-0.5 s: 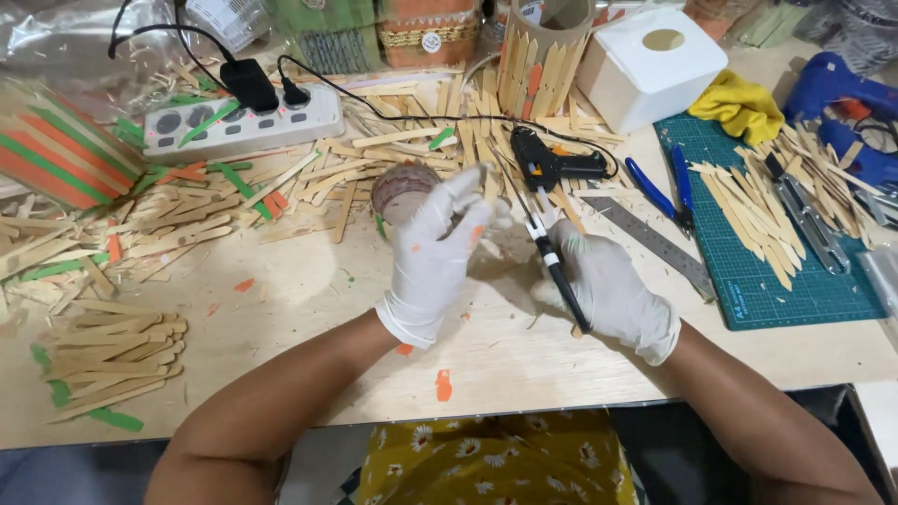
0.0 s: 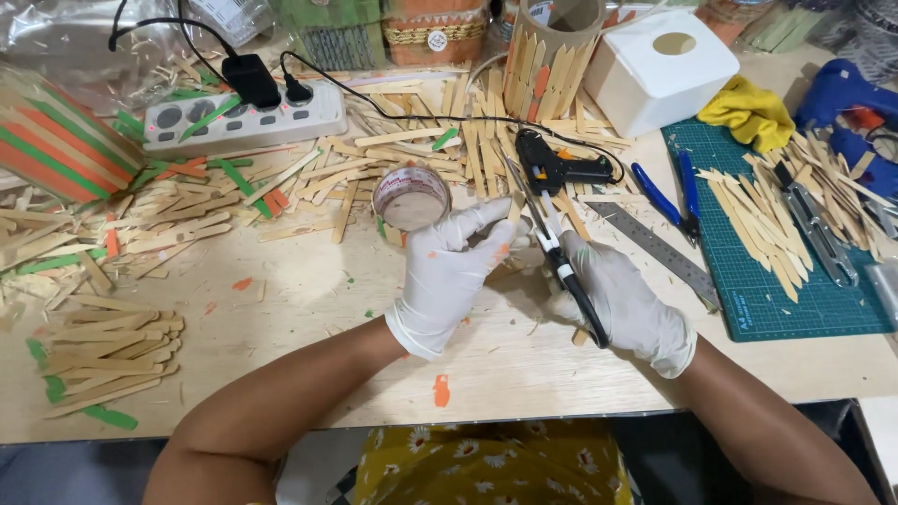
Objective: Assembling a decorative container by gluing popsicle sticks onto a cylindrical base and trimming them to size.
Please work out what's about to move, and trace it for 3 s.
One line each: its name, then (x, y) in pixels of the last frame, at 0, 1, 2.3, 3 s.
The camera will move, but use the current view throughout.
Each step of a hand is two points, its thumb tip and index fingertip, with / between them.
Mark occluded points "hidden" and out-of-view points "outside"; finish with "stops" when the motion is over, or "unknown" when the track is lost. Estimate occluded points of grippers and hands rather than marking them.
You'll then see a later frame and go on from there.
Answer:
black and white scissors: (551, 247) (561, 241) (600, 225) (547, 255)
short wooden popsicle stick piece: (514, 212) (522, 209) (534, 231) (519, 219)
left hand: (513, 227)/(505, 199) (522, 228)/(514, 202) (544, 256)/(532, 234) (516, 241)/(507, 218)
right hand: (529, 304)/(557, 272) (542, 288)/(573, 279) (552, 259)/(566, 248) (540, 304)/(553, 291)

